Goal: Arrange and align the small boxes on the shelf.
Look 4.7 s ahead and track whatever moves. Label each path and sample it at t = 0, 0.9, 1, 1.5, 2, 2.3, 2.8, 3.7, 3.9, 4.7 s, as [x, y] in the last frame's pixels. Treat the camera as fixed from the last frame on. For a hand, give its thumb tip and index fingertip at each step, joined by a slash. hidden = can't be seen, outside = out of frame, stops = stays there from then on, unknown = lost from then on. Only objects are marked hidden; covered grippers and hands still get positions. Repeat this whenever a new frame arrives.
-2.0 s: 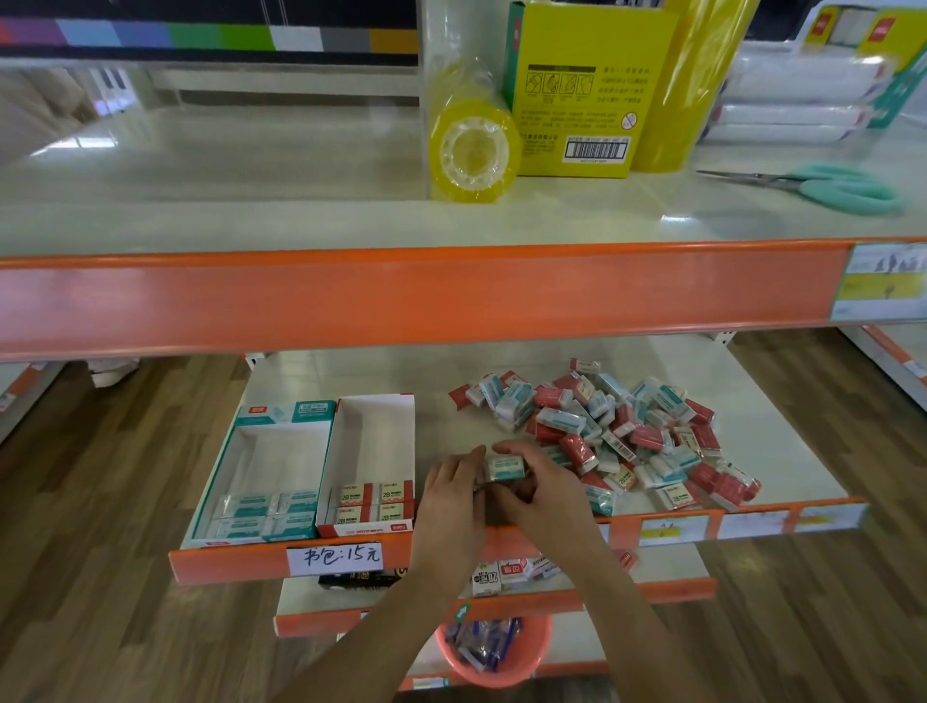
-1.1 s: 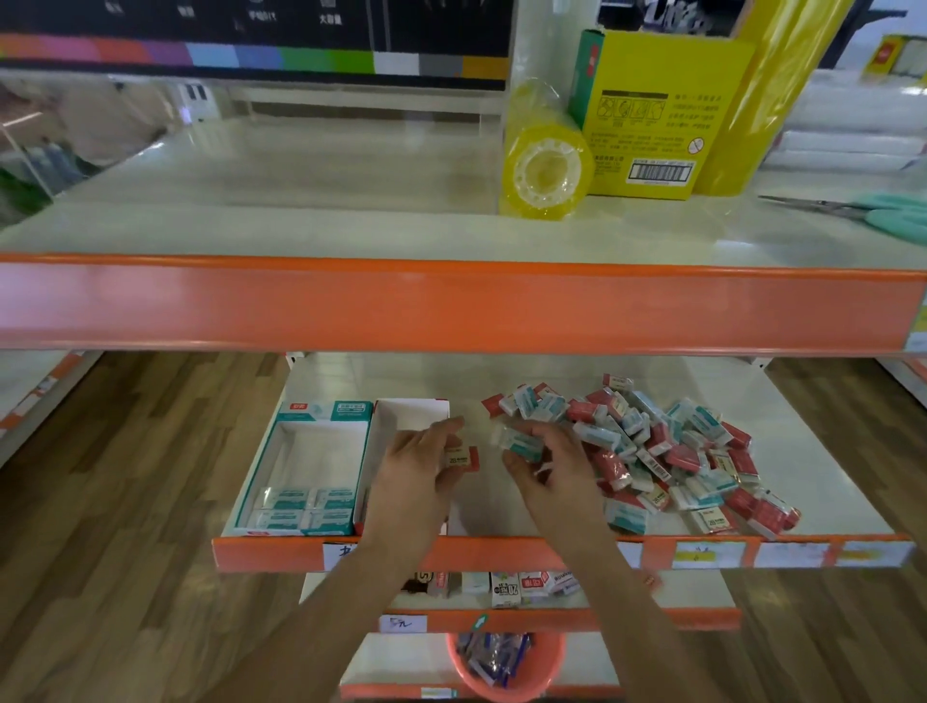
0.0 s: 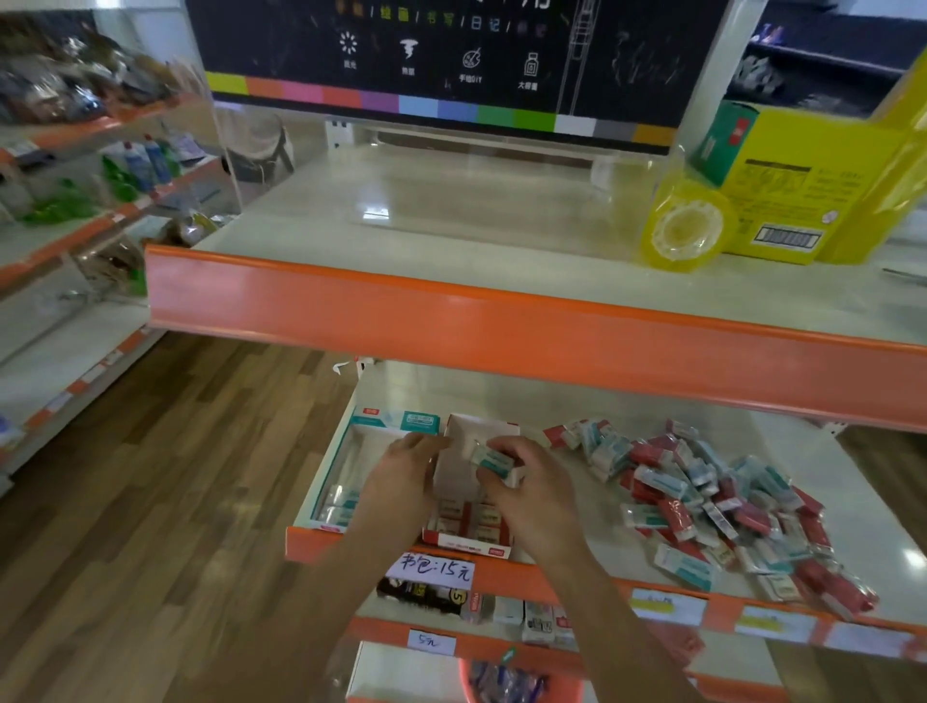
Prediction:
red and white display carton: [472, 490] [472, 490] [472, 490] [472, 490] [483, 471] [465, 475] [472, 484] stops
teal wrapped eraser: [494, 462] [405, 483] stops
left hand: [425, 465]/[449, 433] [386, 484]/[386, 448] [390, 478]/[389, 448] [471, 477]/[474, 438] [527, 482]/[532, 443] [510, 486]/[517, 439] [557, 474]/[561, 449] [572, 519]/[571, 500] [576, 524]/[579, 493] [572, 528]/[577, 481]
right hand: [480, 471]/[485, 448] [407, 484]/[398, 475] [410, 478]/[399, 465] [517, 468]/[508, 447] [533, 473]/[528, 468] [515, 474]/[504, 457] [571, 455]/[571, 433] [597, 496]/[594, 458] [603, 496]/[601, 459] [594, 495]/[604, 457]

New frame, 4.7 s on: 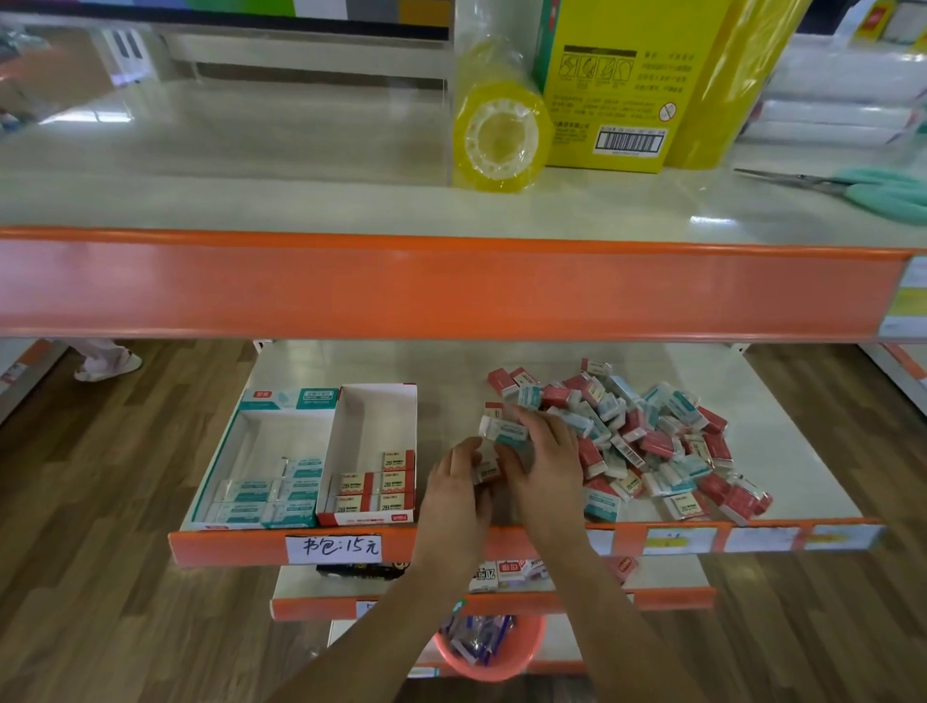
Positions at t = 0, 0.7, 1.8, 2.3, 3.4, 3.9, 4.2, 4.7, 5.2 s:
teal wrapped eraser: [503, 432] [508, 424] [402, 432] [391, 430] [251, 460] [253, 463] stops
red and cream eraser: [487, 464] [481, 461] [357, 467] stops
left hand: [483, 483]/[483, 436] [480, 469]/[478, 453] [348, 454]/[362, 442] [341, 463]/[361, 451] [222, 482]/[231, 430] [257, 492]/[255, 450] [322, 447]/[325, 409] [456, 444]/[455, 417] [486, 471]/[493, 433]
right hand: [504, 446]/[510, 408] [506, 438]/[518, 414] [393, 441]/[399, 413] [384, 439]/[387, 410] [250, 460]/[243, 448] [277, 439]/[257, 410] [412, 407]/[403, 387] [498, 433]/[502, 394] [508, 462]/[503, 433]

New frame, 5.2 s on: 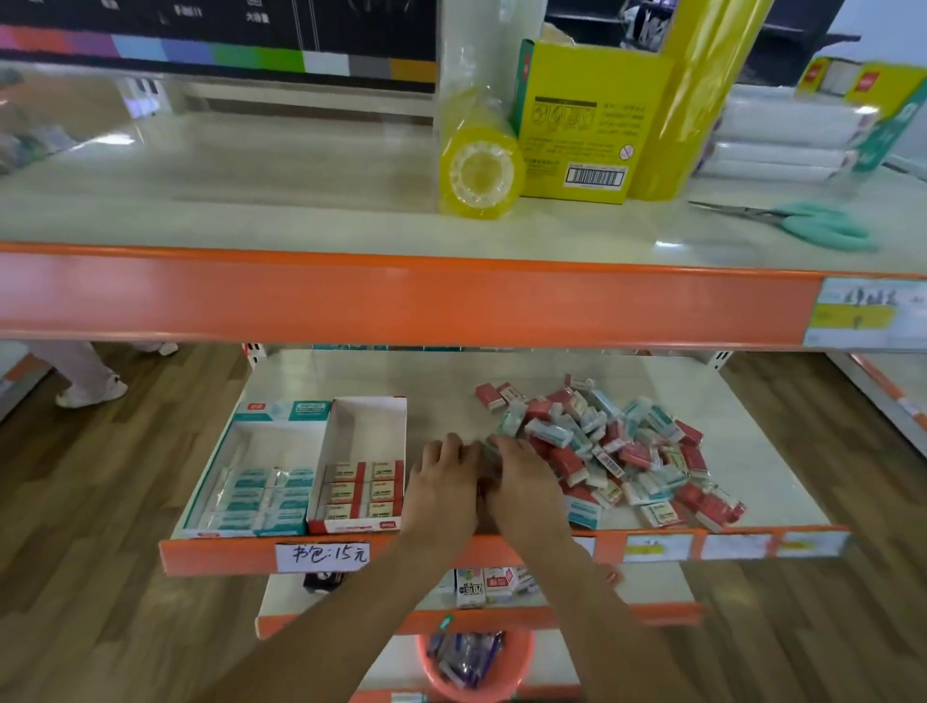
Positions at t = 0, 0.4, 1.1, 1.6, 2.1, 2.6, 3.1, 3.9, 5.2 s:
teal wrapped eraser: [491, 454] [489, 461] [510, 453] [514, 454] [491, 438] [423, 435] [408, 433] [294, 450] [303, 457]
red and cream eraser: hidden hidden [470, 474] [479, 485] [435, 453] [382, 450] [391, 454] stops
left hand: [473, 481]/[480, 444] [472, 489]/[472, 448] [471, 478]/[473, 445] [475, 495]/[476, 449] [422, 471]/[428, 435] [367, 456]/[379, 430] [362, 462]/[365, 388] [267, 474]/[259, 440] [442, 454]/[454, 424]
right hand: [494, 472]/[489, 444] [487, 467]/[492, 430] [512, 444]/[506, 433] [504, 471]/[511, 438] [479, 447]/[481, 422] [410, 440]/[420, 419] [402, 439]/[406, 416] [281, 458]/[285, 430] [506, 447]/[525, 414]

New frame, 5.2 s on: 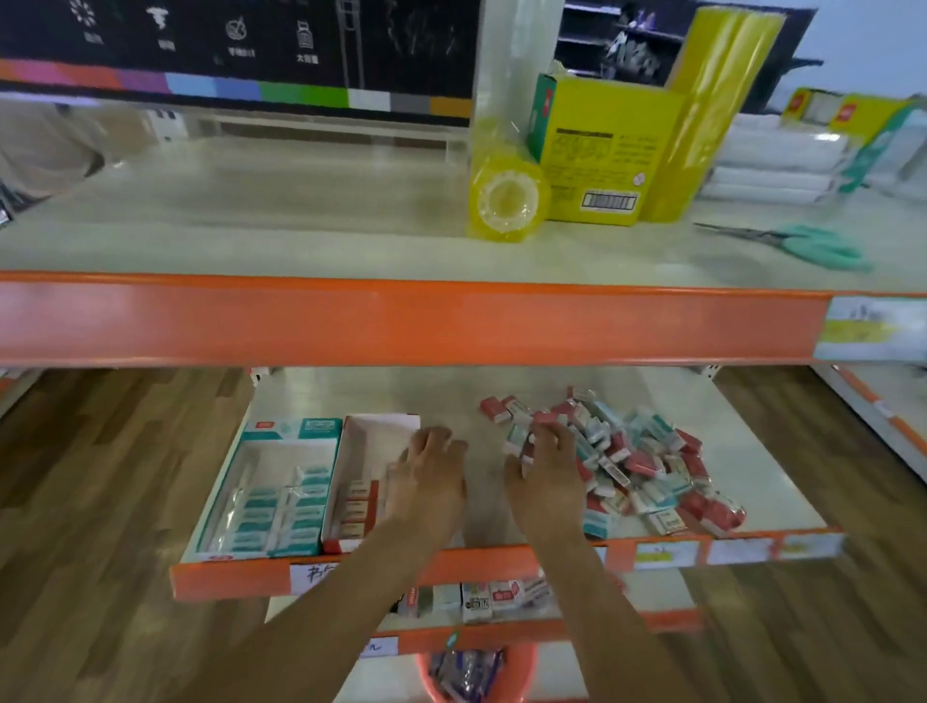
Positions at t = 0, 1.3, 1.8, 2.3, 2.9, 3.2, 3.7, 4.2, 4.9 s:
teal wrapped eraser: [519, 442] [522, 468] [532, 467] [537, 465] [417, 457] [337, 450] [315, 446] [311, 459] [319, 456]
teal wrapped eraser: hidden [498, 494] [497, 508] [501, 510] [374, 477] [282, 467] [270, 471] stops
left hand: [454, 468]/[464, 438] [502, 498]/[491, 486] [509, 516]/[499, 500] [501, 513]/[504, 477] [355, 488]/[365, 451] [258, 477]/[274, 447] [252, 471]/[266, 440] [266, 478]/[270, 471] [395, 453]/[404, 426]
right hand: [515, 460]/[533, 427] [545, 460]/[536, 450] [531, 484]/[536, 458] [533, 483]/[536, 452] [410, 467]/[410, 441] [331, 459]/[333, 432] [318, 457]/[309, 430] [316, 458]/[313, 450] [456, 443]/[454, 429]

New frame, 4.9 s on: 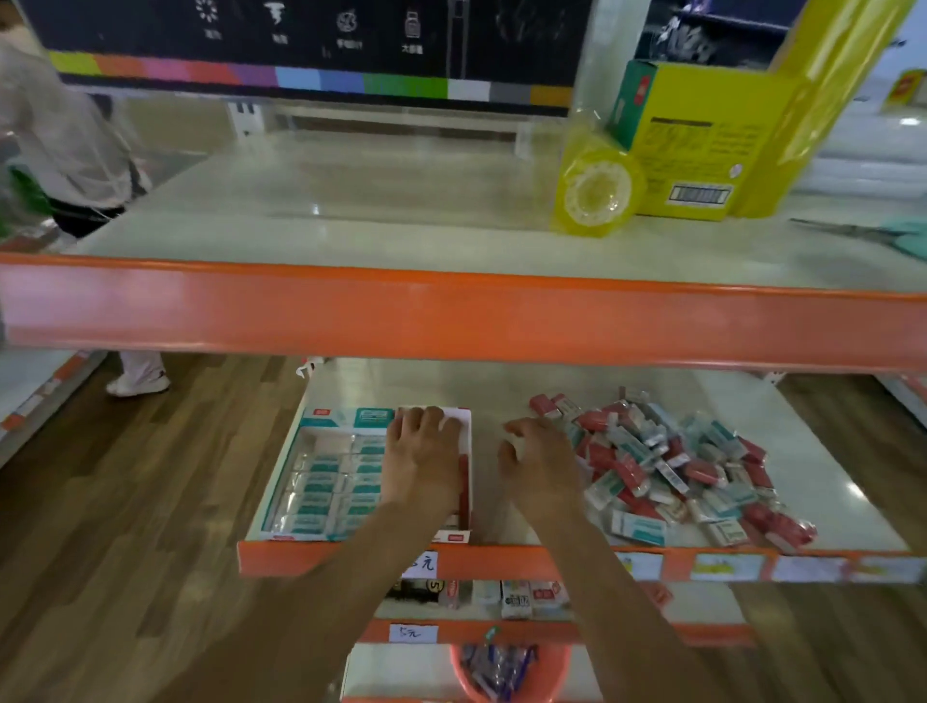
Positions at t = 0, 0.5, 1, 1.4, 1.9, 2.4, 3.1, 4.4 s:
teal wrapped eraser: hidden hidden hidden [554, 486] [560, 471] [557, 476] [525, 450] [424, 430]
red and cream eraser: [543, 406] [543, 406] [531, 446] [520, 485] hidden hidden [472, 459] [419, 463]
left hand: [448, 446]/[457, 420] [554, 457]/[562, 408] [528, 480]/[529, 465] [524, 498]/[529, 455] [543, 510]/[522, 460] [551, 516]/[549, 501] [459, 477]/[481, 447] [368, 453]/[379, 416]
right hand: [509, 439]/[506, 426] [565, 466]/[562, 453] [565, 476]/[541, 446] [552, 491]/[551, 467] [564, 483]/[566, 460] [560, 493]/[562, 467] [526, 462]/[524, 438] [428, 436]/[422, 414]

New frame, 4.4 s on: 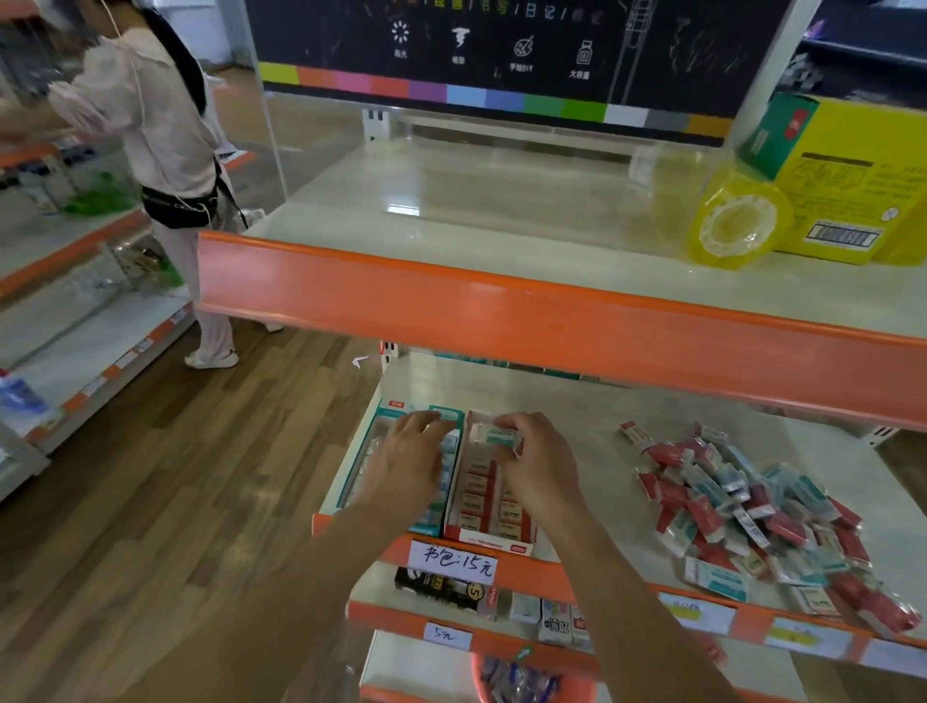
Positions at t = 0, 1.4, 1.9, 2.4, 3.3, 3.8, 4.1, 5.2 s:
teal wrapped eraser: [494, 436] [383, 438] [388, 439] [390, 441] [396, 449] stops
red and cream eraser: hidden hidden hidden hidden hidden [655, 484] [669, 490] [655, 520]
left hand: [439, 449]/[453, 416] [394, 481]/[407, 471] [391, 477]/[401, 465] [393, 480]/[406, 468] [481, 458]/[491, 426] [606, 494]/[619, 468] [645, 510]/[654, 459] [589, 498]/[609, 503]
right hand: [497, 442]/[494, 420] [395, 434]/[385, 431] [400, 436]/[391, 422] [409, 441]/[405, 430] [535, 447]/[527, 435] [658, 504]/[657, 478] [668, 497]/[670, 478] [643, 542]/[650, 494]

